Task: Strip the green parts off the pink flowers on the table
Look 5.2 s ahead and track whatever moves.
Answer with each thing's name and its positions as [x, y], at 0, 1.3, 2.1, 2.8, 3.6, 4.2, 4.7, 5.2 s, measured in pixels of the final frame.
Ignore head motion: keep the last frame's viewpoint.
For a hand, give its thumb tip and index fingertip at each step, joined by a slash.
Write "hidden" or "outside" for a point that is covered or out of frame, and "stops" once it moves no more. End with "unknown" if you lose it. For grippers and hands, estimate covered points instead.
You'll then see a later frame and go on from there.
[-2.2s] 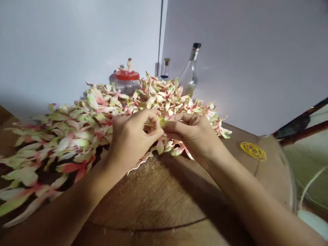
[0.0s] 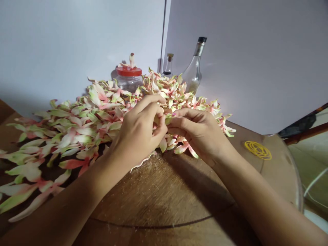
pink and green flower: [167, 121] [170, 116] [168, 120] [171, 115] [170, 116] [167, 115] [170, 115] [171, 114]
left hand: [159, 118]/[164, 122] [169, 118]/[166, 117] [160, 116]/[164, 120] [166, 118]/[168, 119] [170, 117]/[168, 116] [156, 111]/[159, 114] [157, 113]/[168, 116] [168, 113]/[169, 116]
right hand: [171, 119]/[171, 120] [173, 114]/[173, 115] [172, 118]/[172, 119] [175, 113]/[175, 115] [176, 114]/[175, 115] [175, 115]/[174, 116] [176, 111]/[176, 113] [176, 113]/[174, 113]

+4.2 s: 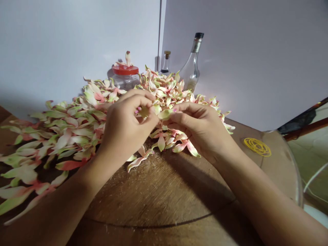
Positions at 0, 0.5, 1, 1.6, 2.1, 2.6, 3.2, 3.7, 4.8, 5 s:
pink and green flower: [163, 113] [166, 113] [167, 113] [165, 114] [165, 113] [165, 115] [170, 114] [168, 115] [166, 115] [166, 114]
left hand: [152, 110]/[155, 113] [153, 112]/[164, 115] [164, 112]/[165, 114] [159, 108]/[163, 118] [158, 108]/[161, 118] [158, 111]/[162, 119] [160, 113]/[164, 119] [162, 116]/[163, 120] [167, 117]/[164, 119] [166, 117]/[164, 117]
right hand: [170, 114]/[170, 114] [172, 109]/[172, 111] [171, 111]/[170, 111] [168, 115]/[169, 114] [164, 120]/[167, 118] [163, 120]/[160, 115] [168, 119]/[173, 121] [165, 123]/[168, 126] [171, 109]/[169, 105] [170, 111]/[168, 104]

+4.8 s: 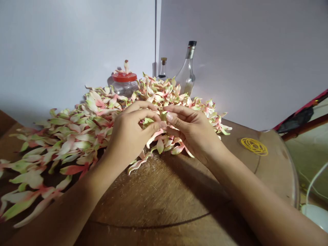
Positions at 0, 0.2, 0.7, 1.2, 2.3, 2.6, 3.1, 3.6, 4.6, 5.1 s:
left hand: [163, 121]/[161, 123] [163, 121]/[161, 121] [164, 121]/[161, 122] [159, 119]/[162, 122] [154, 119]/[171, 112] [156, 119]/[170, 116] [158, 118]/[171, 113] [157, 116]/[161, 120] [162, 121]/[162, 120] [163, 121]/[161, 121]
right hand: [166, 114]/[164, 110] [165, 116]/[164, 109] [165, 118]/[163, 111] [164, 119]/[163, 111] [161, 123]/[160, 113] [163, 121]/[161, 115] [166, 116]/[163, 114] [163, 118]/[163, 118] [165, 116]/[163, 115] [164, 116]/[163, 112]

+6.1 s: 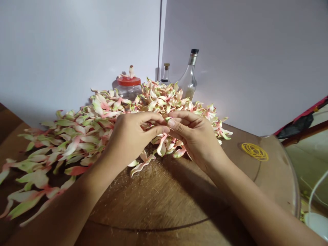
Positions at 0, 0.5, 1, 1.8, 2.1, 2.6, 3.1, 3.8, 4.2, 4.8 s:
left hand: [167, 127]/[167, 123] [164, 124]/[165, 123] [158, 126]/[161, 128] [155, 124]/[167, 123] [164, 123]/[164, 124] [165, 121]/[163, 119] [161, 125]/[165, 120] [157, 122]/[164, 122] [166, 124]/[162, 120] [168, 127]/[169, 122]
right hand: [169, 122]/[170, 117] [169, 121]/[169, 116] [168, 122]/[170, 113] [170, 119]/[171, 118] [170, 118]/[172, 116] [174, 115]/[176, 113] [167, 126]/[174, 120] [170, 120]/[174, 115] [171, 120]/[173, 117] [173, 119]/[176, 118]

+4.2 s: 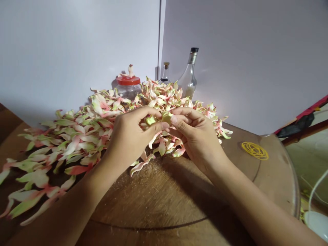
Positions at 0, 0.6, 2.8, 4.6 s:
pink and green flower: [165, 119] [167, 122] [149, 112] hidden
left hand: [166, 124]/[162, 119] [167, 126]/[168, 121] [142, 111]/[140, 117] [192, 155]/[195, 152]
right hand: [170, 119]/[173, 116] [172, 118]/[175, 118] [180, 118]/[182, 113] outside/[266, 221]

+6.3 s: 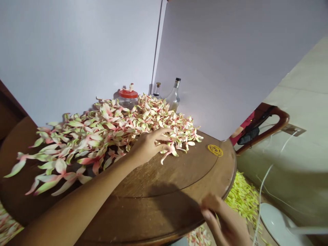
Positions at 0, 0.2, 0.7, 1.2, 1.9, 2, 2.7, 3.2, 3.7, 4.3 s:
pink and green flower: [170, 149] [171, 156] [169, 152] [168, 148] [177, 135] [181, 136] [164, 129] [164, 132] [174, 125] [173, 176]
pink and green flower: hidden hidden hidden hidden hidden hidden hidden hidden [132, 117] [165, 135]
left hand: [170, 147]/[174, 132] [173, 154]/[179, 142] [171, 151]/[179, 135] [169, 147]/[176, 133] [152, 122]/[151, 122] [149, 121]/[149, 122] [162, 130]/[164, 125] [163, 130]/[165, 128] [128, 109]/[128, 111] [163, 134]/[167, 130]

